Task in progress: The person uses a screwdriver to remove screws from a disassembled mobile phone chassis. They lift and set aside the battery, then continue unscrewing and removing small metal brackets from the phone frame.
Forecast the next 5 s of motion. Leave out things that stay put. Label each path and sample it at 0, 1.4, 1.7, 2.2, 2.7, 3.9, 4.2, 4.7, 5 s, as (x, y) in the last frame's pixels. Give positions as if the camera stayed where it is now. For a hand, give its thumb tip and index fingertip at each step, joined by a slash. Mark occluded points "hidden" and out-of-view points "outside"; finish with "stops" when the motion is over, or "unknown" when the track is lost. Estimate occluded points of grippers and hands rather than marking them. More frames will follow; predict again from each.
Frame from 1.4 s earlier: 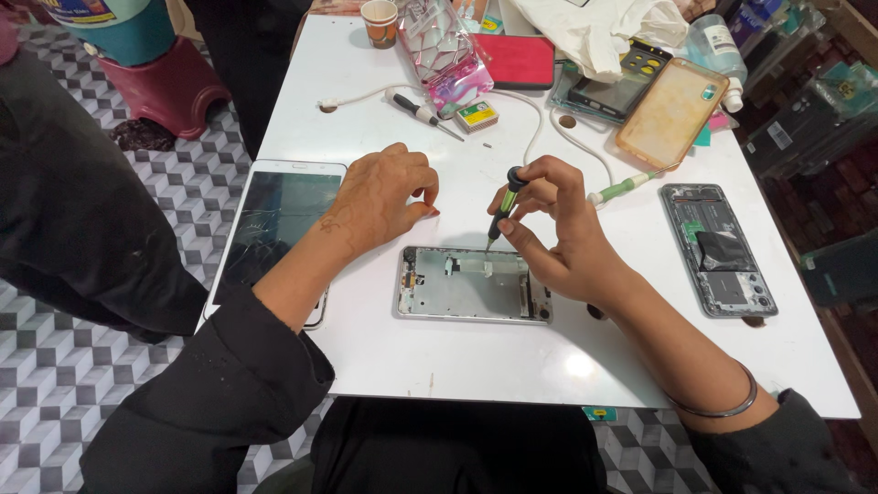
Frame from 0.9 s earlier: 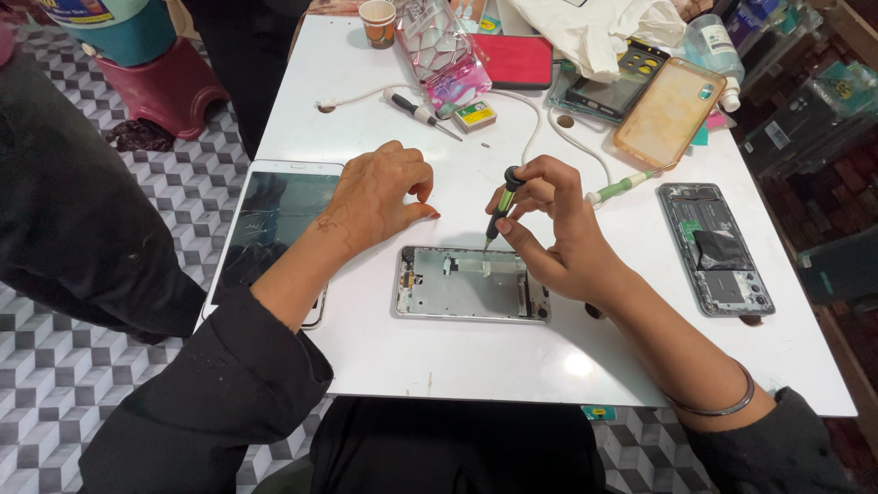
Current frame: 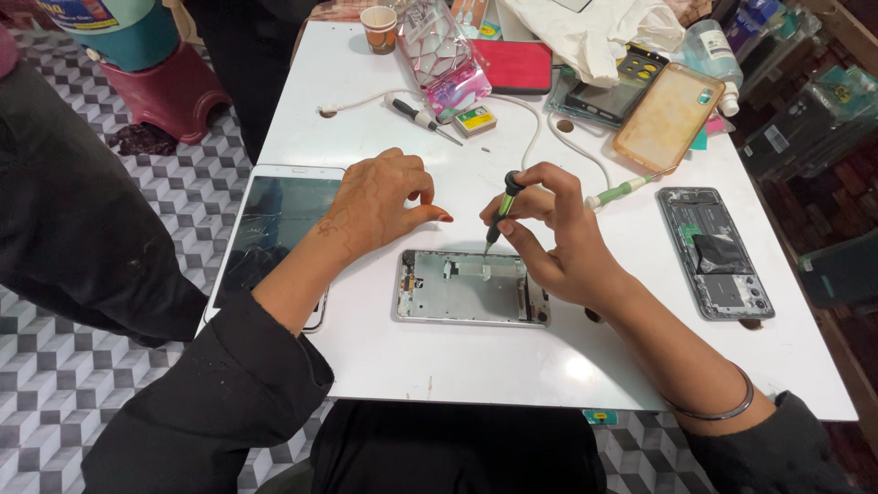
black and green precision screwdriver: (502, 211) (506, 218) (513, 221) (514, 221) (517, 228) (508, 220) stops
left hand: (446, 225)/(421, 211) (448, 258)/(435, 243) (450, 264)/(433, 244) stops
right hand: (507, 223)/(524, 183) (511, 221)/(527, 194) (499, 230)/(545, 189) (510, 224)/(546, 201) (503, 236)/(562, 210) (517, 219)/(537, 195) stops

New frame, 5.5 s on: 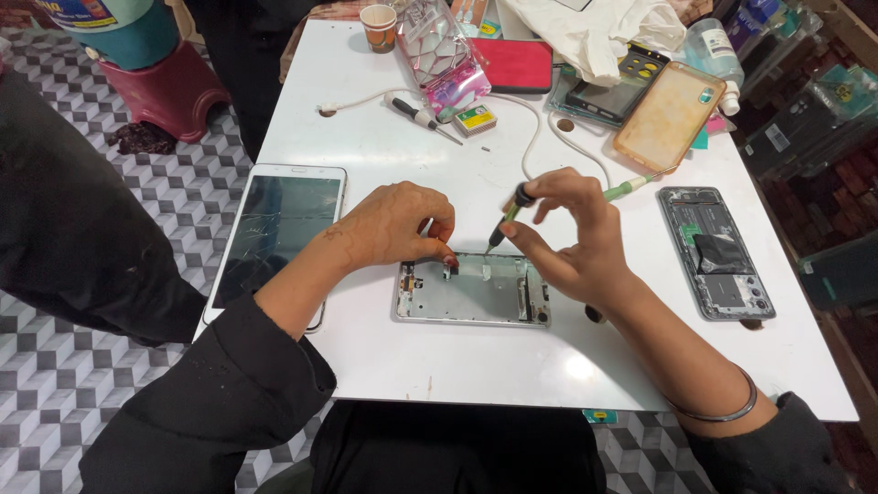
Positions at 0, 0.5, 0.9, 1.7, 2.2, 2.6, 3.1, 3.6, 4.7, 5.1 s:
left hand: (451, 264)/(431, 244) (448, 243)/(443, 235) (429, 230)/(443, 231) (437, 238)/(446, 232) (439, 242)/(443, 234) (442, 244)/(443, 234) (441, 240)/(444, 234) (444, 244)/(446, 236) (441, 246)/(449, 239) (446, 233)/(463, 234)
right hand: (511, 226)/(537, 193) (514, 223)/(538, 198) (515, 223)/(547, 211) (513, 226)/(553, 211) (520, 218)/(548, 206) (516, 218)/(543, 201) (513, 223)/(528, 196) (518, 216)/(540, 190) (521, 213)/(550, 191) (509, 221)/(526, 193)

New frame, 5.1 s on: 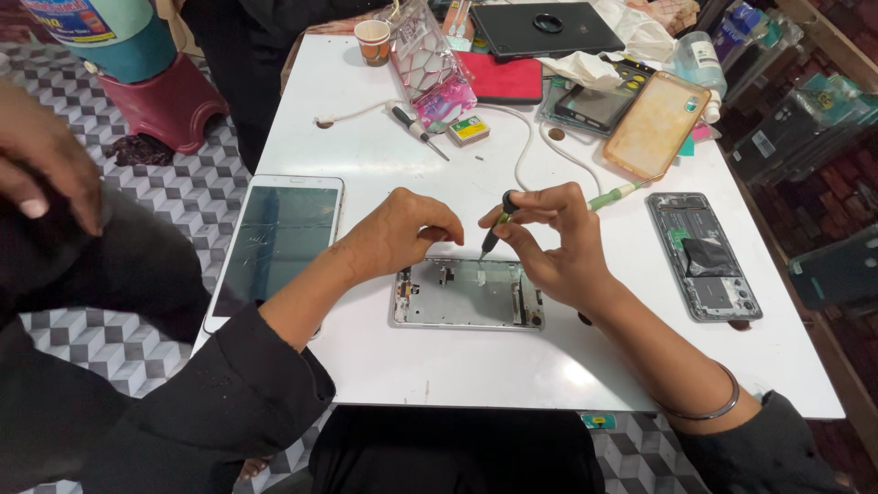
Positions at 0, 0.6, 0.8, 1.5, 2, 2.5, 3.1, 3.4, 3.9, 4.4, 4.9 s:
black and green precision screwdriver: (499, 224) (508, 207) (509, 233) (514, 247) (511, 248) (513, 258) (491, 265) stops
left hand: (442, 238)/(459, 238) (468, 227)/(474, 190) (470, 233)/(478, 181) (468, 257)/(489, 201) (472, 247)/(484, 166) (441, 250)/(443, 172) (435, 298)/(464, 215) (441, 299)/(472, 218) (442, 298)/(471, 221) (443, 298)/(459, 248) (443, 299)/(449, 273)
right hand: (503, 224)/(517, 197) (496, 231)/(503, 186) (489, 235)/(486, 217) (503, 256)/(483, 248) (495, 249)/(488, 232) (485, 258)/(477, 247) (483, 280)/(465, 259) (478, 280)/(465, 263) (484, 283)/(462, 266) stops

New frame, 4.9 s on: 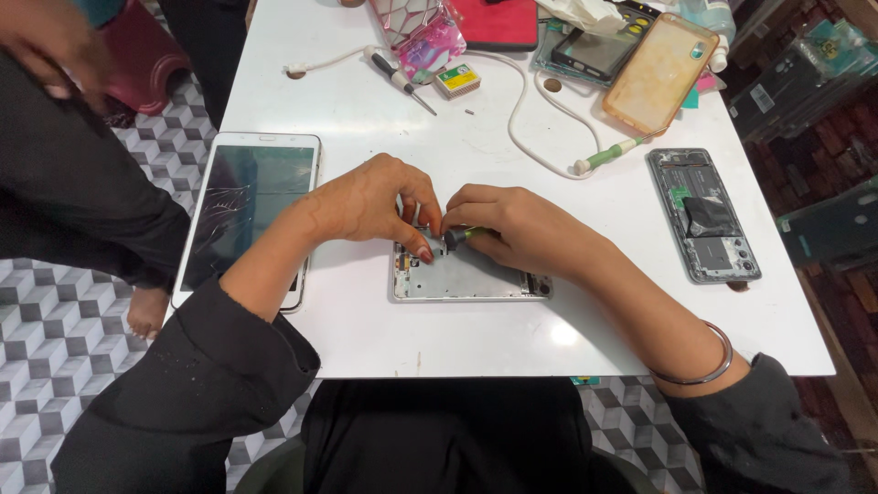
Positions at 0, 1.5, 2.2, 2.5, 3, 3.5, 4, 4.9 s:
black and green precision screwdriver: (475, 233) (471, 246) (473, 247) (470, 252) (486, 241) (529, 180) (537, 158) (523, 153)
left hand: (427, 265)/(433, 237) (419, 263)/(402, 233) (422, 267)/(399, 235) (421, 263)/(398, 235) (424, 265)/(397, 235) (426, 263)/(446, 231) (425, 263)/(440, 241) (425, 291)/(433, 238)
right hand: (471, 249)/(446, 232) (468, 251)/(447, 240) (471, 254)/(456, 246) (463, 260)/(455, 245) (481, 254)/(458, 243) (496, 176)/(499, 172) (506, 154)/(536, 122) (504, 157)/(556, 106)

